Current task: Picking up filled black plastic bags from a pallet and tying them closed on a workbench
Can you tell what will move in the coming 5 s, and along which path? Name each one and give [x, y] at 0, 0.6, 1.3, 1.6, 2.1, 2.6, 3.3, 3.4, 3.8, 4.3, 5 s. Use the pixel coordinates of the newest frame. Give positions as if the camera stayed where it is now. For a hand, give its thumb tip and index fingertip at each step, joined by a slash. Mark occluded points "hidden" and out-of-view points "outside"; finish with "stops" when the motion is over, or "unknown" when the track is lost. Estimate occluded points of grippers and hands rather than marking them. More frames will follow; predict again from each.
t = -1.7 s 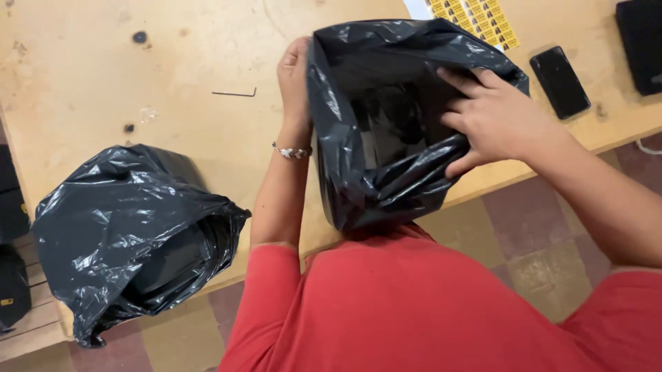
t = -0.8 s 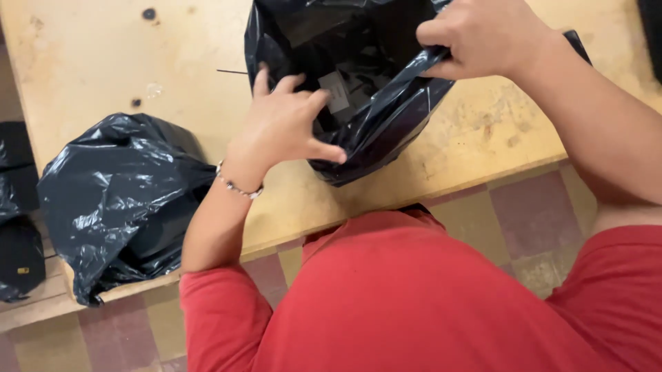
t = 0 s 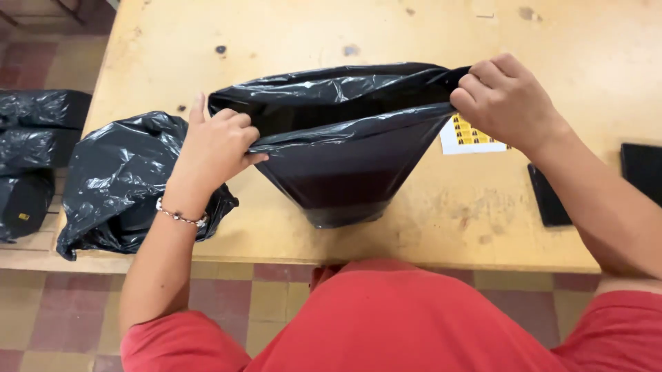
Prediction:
filled black plastic bag: [339, 145] [343, 142] [350, 124] [343, 154] [352, 165] [349, 161] [341, 145] [340, 146] [353, 161] [347, 159] [355, 164]
metal hex key: [271, 111] [271, 111] [271, 111] [271, 111] [271, 111] [271, 111] [268, 113] [269, 126] [280, 93] [365, 120] [352, 112]
left hand: [263, 159]/[244, 147] [167, 97]/[197, 106] [285, 100]/[243, 39] [345, 111]/[345, 100] [339, 150]/[342, 139] [349, 161]/[352, 160] [340, 156]/[346, 160] [338, 155]/[343, 160] [350, 157]/[351, 163] [348, 151]/[349, 152] [335, 160]/[348, 150]
right hand: [473, 80]/[479, 104] [510, 43]/[493, 58] [458, 59]/[450, 19] [349, 140]/[343, 75] [355, 166]/[348, 121] [370, 169]/[356, 154] [283, 117]/[286, 115] [282, 119]/[287, 118] [285, 81]/[284, 80] [356, 126]/[356, 124] [352, 98]/[349, 107]

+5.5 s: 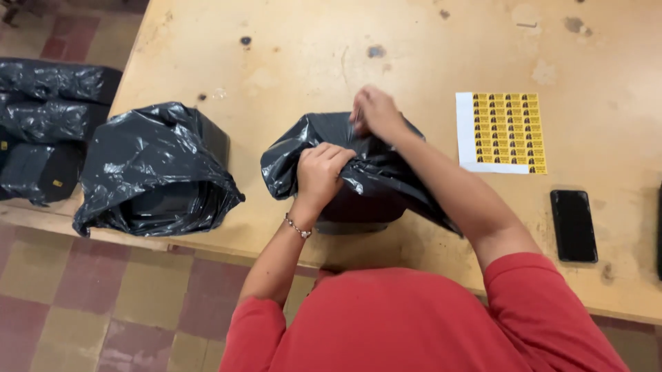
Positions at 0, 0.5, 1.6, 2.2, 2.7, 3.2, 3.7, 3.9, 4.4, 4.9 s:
filled black plastic bag: [357, 174] [352, 174] [354, 163] [352, 161] [358, 163] [355, 164] [351, 165] stops
metal hex key: [357, 120] hidden hidden [437, 123] stops
left hand: [344, 159]/[356, 154] [340, 159]/[353, 152] [346, 148]/[353, 141] [340, 152]/[354, 142] [341, 151]/[355, 139] [345, 154]/[358, 139] [310, 163]/[312, 156] [301, 152]/[297, 153] [336, 160]/[332, 159] [341, 149]/[328, 154]
right hand: [362, 92]/[357, 100] [367, 88]/[360, 100] [336, 208]/[332, 198] [426, 141]/[425, 136] [430, 159]/[441, 143] [353, 181]/[353, 151] [363, 160]/[366, 150] [359, 159]/[366, 143] [353, 165]/[352, 145] [355, 154]/[369, 154]

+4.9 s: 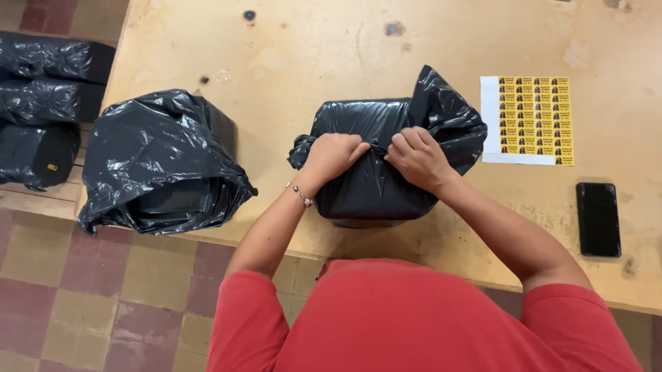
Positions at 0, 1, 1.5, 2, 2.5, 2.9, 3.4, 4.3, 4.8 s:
filled black plastic bag: [376, 160] [371, 159] [370, 158] [367, 158] [373, 154] [372, 161] [371, 190] [376, 200] [361, 199]
left hand: [367, 146]/[352, 150] [342, 150]/[341, 159] [350, 149]/[339, 151] [340, 161]/[324, 160] [342, 151]/[307, 131] [344, 151]/[324, 155] [404, 224]/[398, 230] [381, 204]/[371, 194] [387, 160]/[380, 159]
right hand: [383, 151]/[398, 151] [385, 149]/[385, 140] [403, 147]/[407, 146] [408, 160]/[427, 159] [409, 152]/[440, 170] [446, 153]/[419, 160] [367, 133]/[370, 149] [358, 171]/[361, 176] [387, 176]/[393, 181]

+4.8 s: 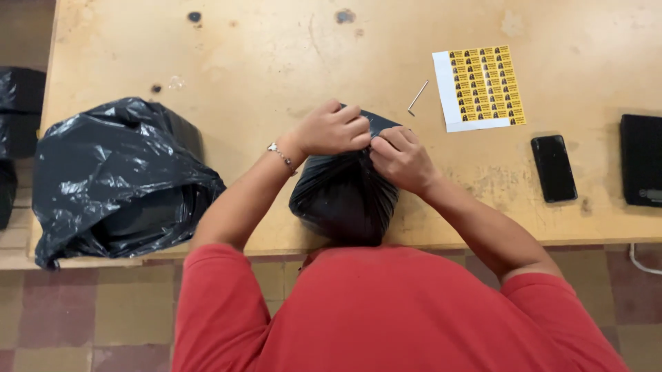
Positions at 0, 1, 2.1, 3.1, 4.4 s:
filled black plastic bag: [349, 178] [358, 176] [363, 165] [350, 140] [360, 166]
left hand: [368, 134]/[361, 135] [360, 168]/[355, 175] [362, 171]/[348, 181] [358, 174]/[339, 182] [366, 180]/[356, 181]
right hand: [371, 150]/[376, 155] [362, 164]/[362, 163] [373, 145]/[377, 147] [364, 154]/[387, 150] [367, 163]/[360, 165]

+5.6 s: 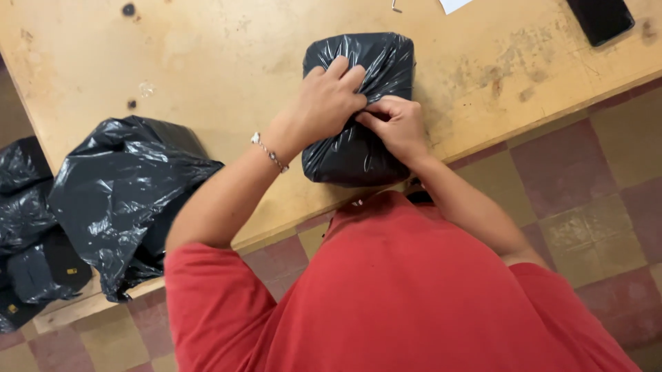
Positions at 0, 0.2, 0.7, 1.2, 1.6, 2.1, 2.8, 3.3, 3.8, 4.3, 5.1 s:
filled black plastic bag: [358, 110] [355, 111] [356, 111] [356, 117] [357, 117] [360, 112] [362, 111] [357, 113] [320, 48] [326, 51] [326, 51]
sheet of yellow stickers: [455, 5] [455, 5] [455, 5] [455, 5] [455, 5] [455, 5] [455, 5] [455, 5] [455, 5] [455, 5] outside
left hand: [351, 108]/[349, 110] [349, 119]/[343, 117] [345, 100]/[344, 95] [368, 71]/[353, 94] [364, 67]/[344, 88] [370, 63]/[347, 94] [373, 56]/[350, 80] [303, 81]/[308, 92] [260, 49]/[263, 51] [356, 161]/[358, 169] [439, 48]/[418, 60]
right hand: [358, 116]/[360, 116] [354, 118]/[356, 119] [358, 110]/[362, 113] [360, 111]/[367, 119] [359, 123]/[376, 134] [357, 123]/[374, 130] [362, 136]/[379, 141] [401, 98]/[410, 90] [354, 18]/[355, 19] [427, 31]/[429, 18] [511, 3]/outside

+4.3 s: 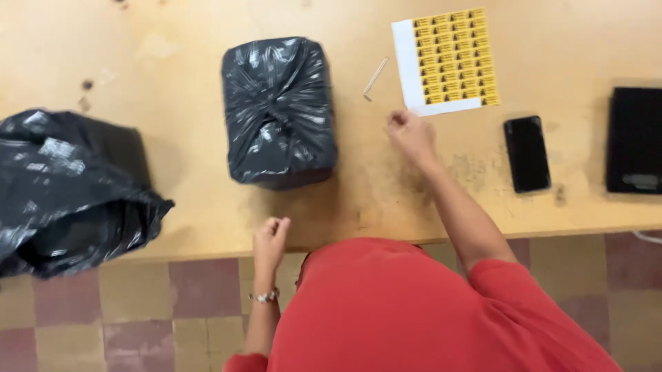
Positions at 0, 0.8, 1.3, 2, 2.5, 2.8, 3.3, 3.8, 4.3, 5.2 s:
sheet of yellow stickers: [446, 62] [438, 106] [436, 143] [433, 147] [431, 149] [431, 148] [431, 148] [433, 146] [424, 133] [432, 132]
left hand: [287, 219]/[288, 226] [389, 148]/[375, 145] [415, 185]/[407, 174] [419, 193]/[415, 181] [415, 194]/[414, 183] [415, 195]/[414, 182] [413, 196]/[413, 181] [399, 180]/[399, 164] [404, 168]/[414, 172] [443, 187]/[432, 189]
right hand: [390, 123]/[395, 113] [463, 131]/[466, 119] [422, 186]/[425, 177] [418, 190]/[420, 183] [418, 189]/[420, 182] [416, 189]/[421, 181] [414, 187]/[418, 181] [455, 172]/[468, 163] [438, 177]/[447, 169] [439, 191]/[441, 188]

